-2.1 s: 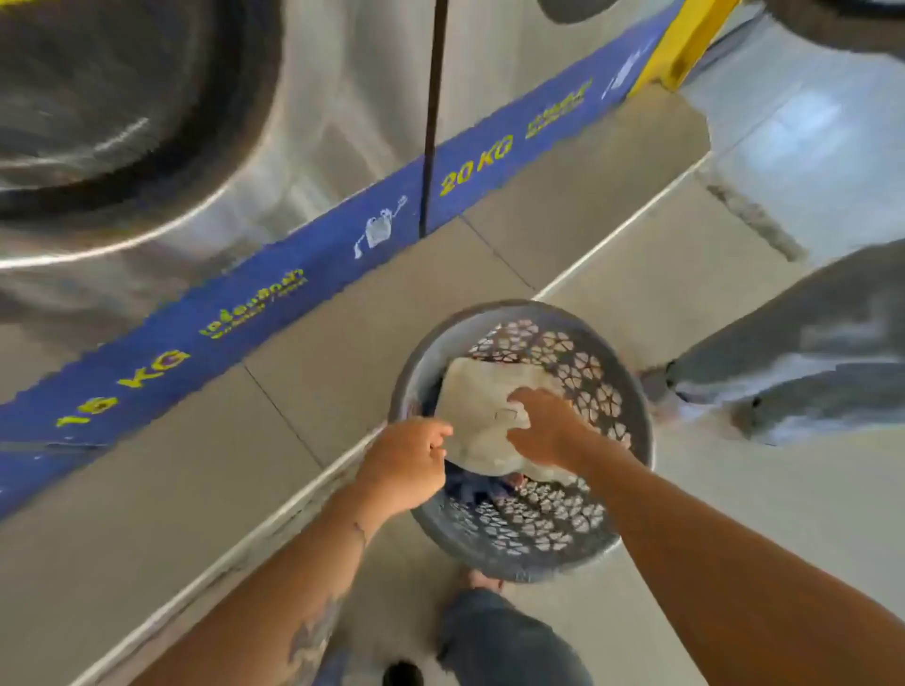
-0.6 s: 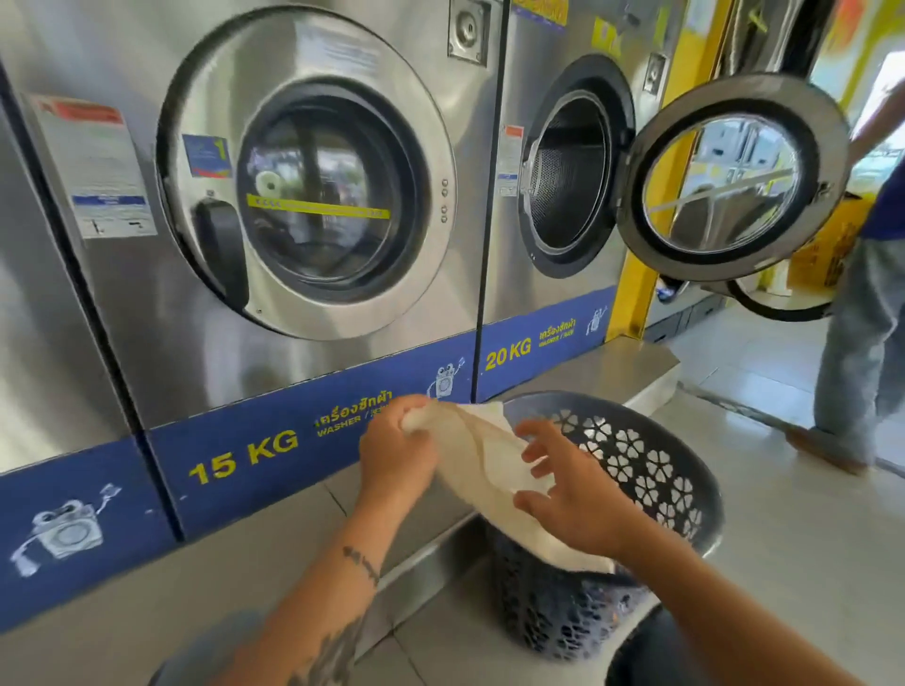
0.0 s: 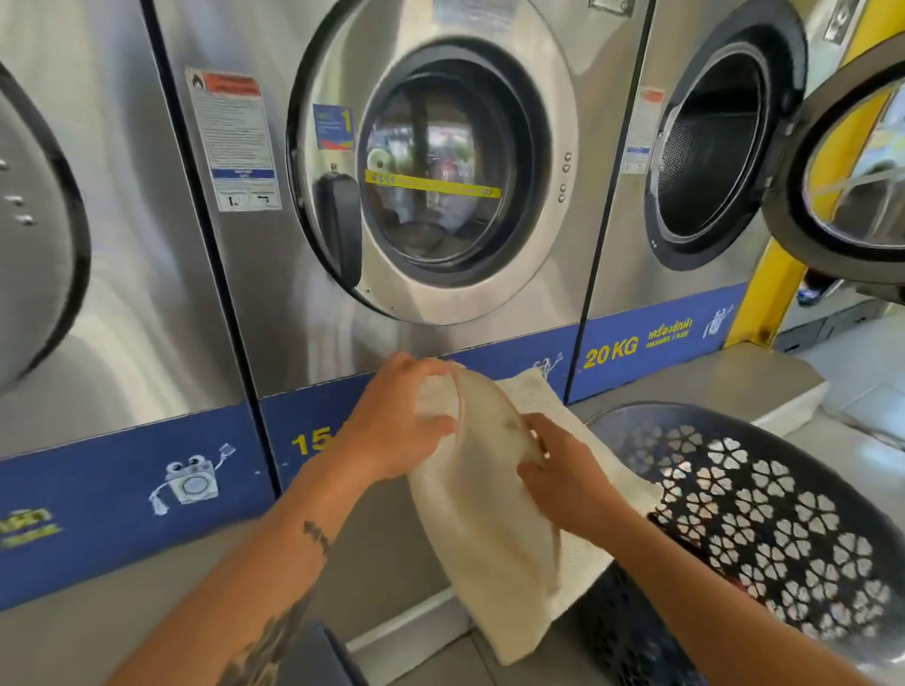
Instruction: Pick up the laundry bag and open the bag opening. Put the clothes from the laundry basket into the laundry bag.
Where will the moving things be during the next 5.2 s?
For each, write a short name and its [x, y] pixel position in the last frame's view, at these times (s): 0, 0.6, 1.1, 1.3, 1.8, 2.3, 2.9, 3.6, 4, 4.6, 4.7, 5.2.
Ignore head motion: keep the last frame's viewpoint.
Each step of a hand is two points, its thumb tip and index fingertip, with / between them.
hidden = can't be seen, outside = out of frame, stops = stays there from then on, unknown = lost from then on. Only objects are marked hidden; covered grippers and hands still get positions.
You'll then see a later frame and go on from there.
cream mesh laundry bag: [495, 509] [401, 568] [472, 553] [503, 550] [550, 525] [541, 516] [539, 511] [528, 519] [527, 517] [526, 514] [525, 514] [523, 521]
blue garment: [660, 553] [660, 553] [660, 553] [660, 553] [660, 553] [643, 602] [655, 550] [583, 500] [588, 511] [596, 519] [593, 523] [570, 490]
left hand: [442, 414]/[455, 366] [354, 465]/[388, 457] [417, 497]/[460, 453] [461, 487]/[493, 446] [529, 450]/[542, 419] [533, 448]/[559, 429] [518, 440]/[546, 418] [511, 436]/[536, 409] [518, 432]/[546, 408] [507, 433]/[538, 409] [510, 433]/[540, 408] [509, 443]/[541, 415]
right hand: [528, 465]/[510, 427] [471, 534]/[447, 462] [533, 516]/[508, 474] [555, 526]/[524, 480] [647, 516]/[628, 479] [634, 595]/[600, 533] [648, 518]/[626, 501] [595, 481]/[570, 443] [588, 498]/[592, 474] [593, 517]/[587, 454] [593, 519]/[594, 478] [567, 514]/[559, 459]

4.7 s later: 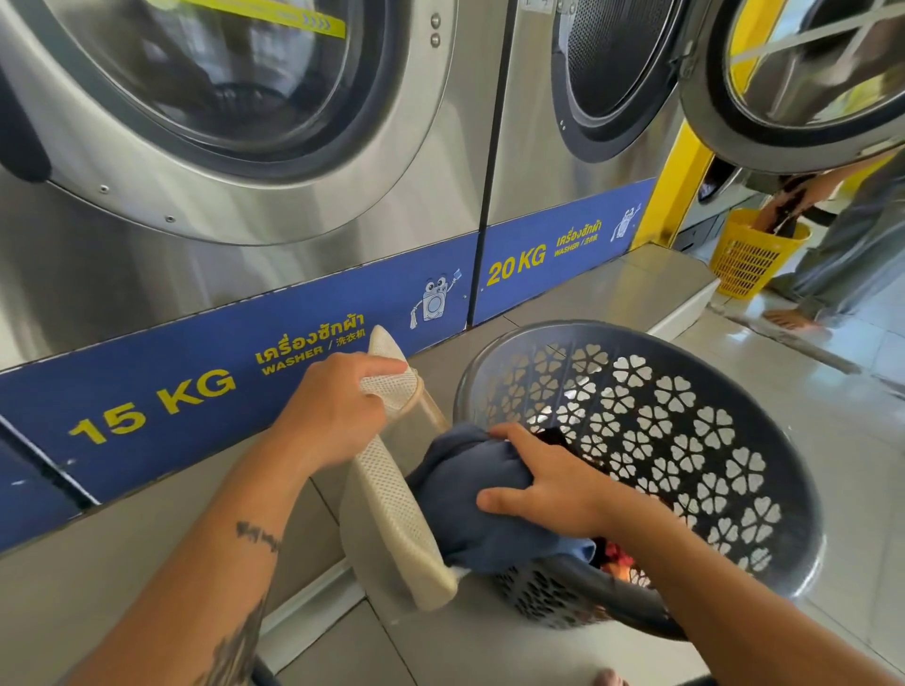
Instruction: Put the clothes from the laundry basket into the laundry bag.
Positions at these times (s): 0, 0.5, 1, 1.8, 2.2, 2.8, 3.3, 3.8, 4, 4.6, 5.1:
cream mesh laundry bag: [389, 506] [387, 514] [395, 521] [367, 638] [393, 610] [426, 529] [420, 536] [404, 553] [388, 542] stops
blue garment: [478, 502] [443, 471] [435, 469] [413, 614] [436, 589] [463, 526] [458, 532] [463, 539] hidden hidden hidden
black garment with patterned band: [576, 477] [576, 477] [576, 477] [576, 477] [576, 477] [544, 506] [546, 494] [540, 423] [518, 437] [514, 467] [507, 480]
left hand: [363, 398]/[408, 356] [365, 411]/[410, 365] [376, 424]/[411, 369] [339, 524]/[377, 460] [357, 508]/[395, 450] [397, 437]/[429, 391] [378, 445]/[415, 396] [368, 436]/[401, 366] [355, 436]/[386, 361] [365, 434]/[397, 365] [358, 430]/[390, 360]
right hand: [476, 500]/[483, 436] [441, 502]/[432, 426] [465, 476]/[452, 455] [470, 534]/[429, 487] [512, 452]/[495, 410] [563, 537]/[522, 476] [541, 457]/[527, 443] [493, 442]/[467, 405] [462, 514]/[430, 459] [491, 494]/[481, 374] [482, 461]/[473, 404]

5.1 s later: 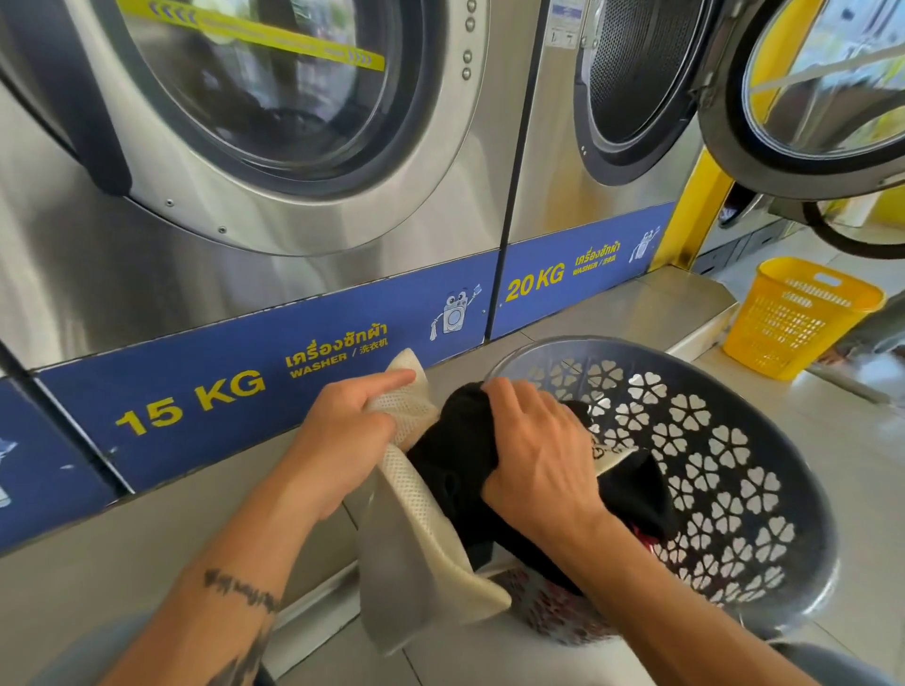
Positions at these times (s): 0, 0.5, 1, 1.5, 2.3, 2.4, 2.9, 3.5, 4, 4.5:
cream mesh laundry bag: [410, 537] [394, 527] [397, 531] [398, 537] [392, 540] [397, 542] [390, 600] [355, 685] outside outside
black garment with patterned band: [523, 481] [497, 493] [500, 478] [518, 517] [488, 534] [493, 538] [483, 655] outside [378, 641] [381, 651]
left hand: [385, 427]/[416, 364] [372, 421]/[400, 360] [380, 431]/[413, 362] [385, 435]/[417, 369] [379, 437]/[414, 369] [388, 440]/[423, 371] [371, 511]/[408, 441] [312, 579]/[343, 521] [321, 598]/[348, 521] [328, 642]/[362, 580]
right hand: [499, 464]/[492, 409] [492, 466]/[482, 377] [445, 541]/[413, 489] [485, 485]/[485, 407] [463, 523]/[447, 449] [474, 521]/[465, 416] [428, 572]/[392, 537] outside/[418, 595] outside/[341, 628] outside/[358, 619]

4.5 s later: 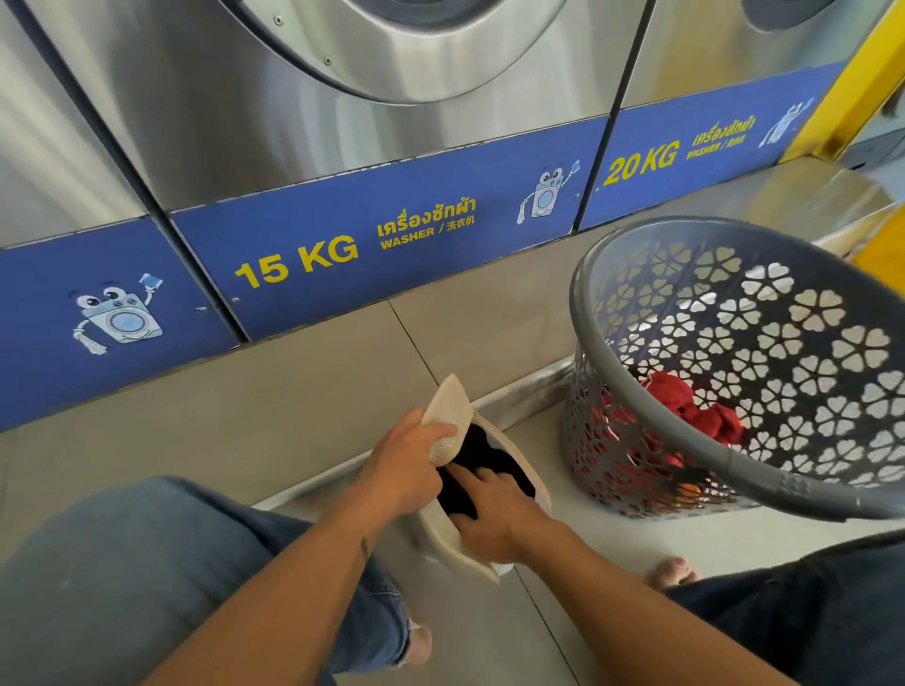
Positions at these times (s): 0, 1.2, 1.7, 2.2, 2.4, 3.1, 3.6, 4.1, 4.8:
cream mesh laundry bag: [450, 516] [503, 485] [539, 443] [536, 442] [529, 452] [536, 410] [540, 398] [525, 392] [520, 406]
black garment with patterned band: [484, 470] [512, 445] [557, 413] [550, 414] [548, 414] [544, 317] [551, 320] hidden hidden
red garment: [690, 413] [690, 413] [690, 413] [653, 422] [673, 416] [612, 359] [609, 363] [694, 348] [606, 363]
left hand: [426, 468]/[454, 426] [447, 411]/[469, 366] [512, 360]/[520, 325] [500, 367]/[511, 332] [495, 371]/[509, 331] [527, 299]/[540, 232] [536, 290]/[546, 232] [520, 300]/[559, 250] [520, 297]/[520, 239]
right hand: [449, 515]/[447, 458] [637, 319]/[612, 287] [667, 437]/[629, 377] [644, 421]/[624, 395] [639, 394]/[614, 365] [589, 400]/[555, 347] [596, 364]/[601, 362] [546, 362]/[546, 336] [597, 352]/[586, 344]

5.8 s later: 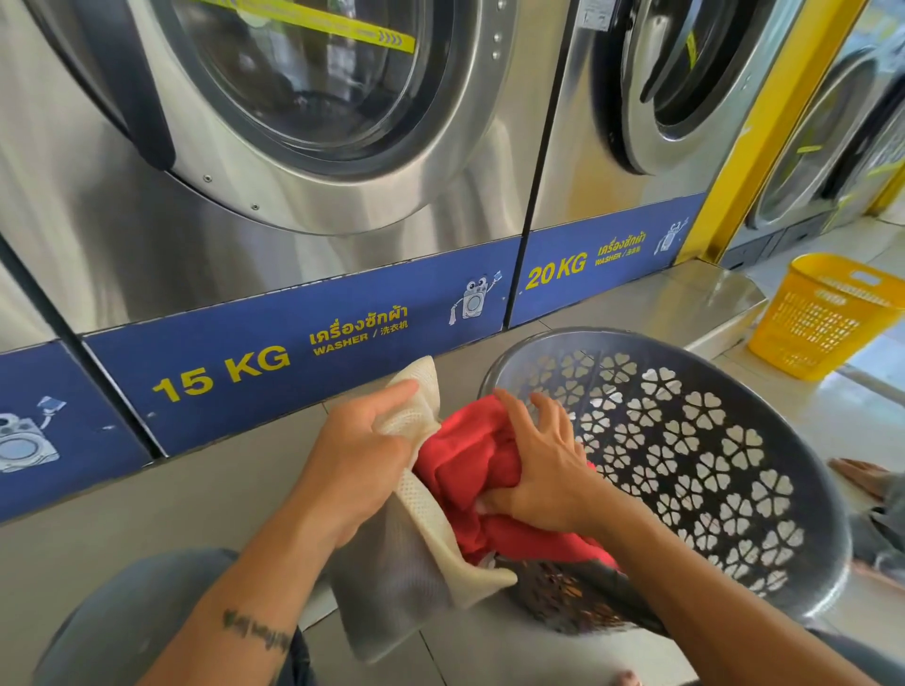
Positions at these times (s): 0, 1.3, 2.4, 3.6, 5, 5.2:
cream mesh laundry bag: [403, 545] [403, 551] outside [353, 669] [427, 621] [433, 613]
red garment: [492, 484] [498, 489] [398, 637] [363, 591] [446, 574] [449, 570]
orange garment: [604, 565] [604, 565] [604, 565] [604, 565] [604, 565] [588, 549]
left hand: [419, 431]/[437, 393] [402, 451]/[421, 387] [294, 611]/[322, 543] [285, 582]/[308, 522] [410, 545]/[389, 498] [413, 542]/[394, 495]
right hand: [472, 508]/[491, 395] [493, 477]/[510, 441] outside/[325, 629] [371, 632]/[359, 580] [592, 532]/[567, 487] [590, 559]/[550, 496]

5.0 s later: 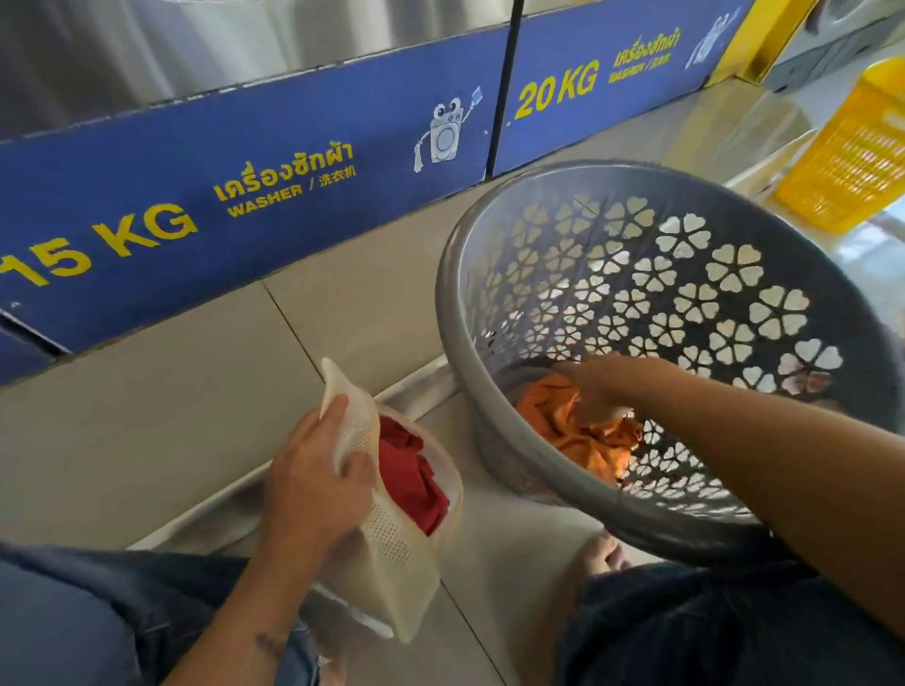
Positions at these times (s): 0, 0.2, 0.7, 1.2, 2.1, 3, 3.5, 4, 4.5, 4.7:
cream mesh laundry bag: [389, 523] [397, 514] [385, 516] [386, 522] [361, 554] [340, 575] [310, 596] [306, 604] [322, 583] [325, 580]
red garment: [410, 474] [415, 468] [415, 471] [415, 475] [385, 491] [358, 502] hidden hidden hidden hidden
orange garment: [577, 427] [577, 434] [585, 438] [593, 442] [452, 419] [349, 404] [370, 459] [358, 497] [367, 512] [356, 520]
left hand: [365, 446]/[337, 393] [370, 441]/[345, 388] [368, 446]/[346, 396] [370, 450]/[347, 399] [313, 473]/[308, 415] [257, 477]/[266, 409] [212, 493]/[230, 433] [217, 492]/[235, 424] [277, 499]/[279, 435] [272, 478]/[265, 425]
right hand: [581, 414]/[556, 366] [577, 439]/[536, 374] unknown

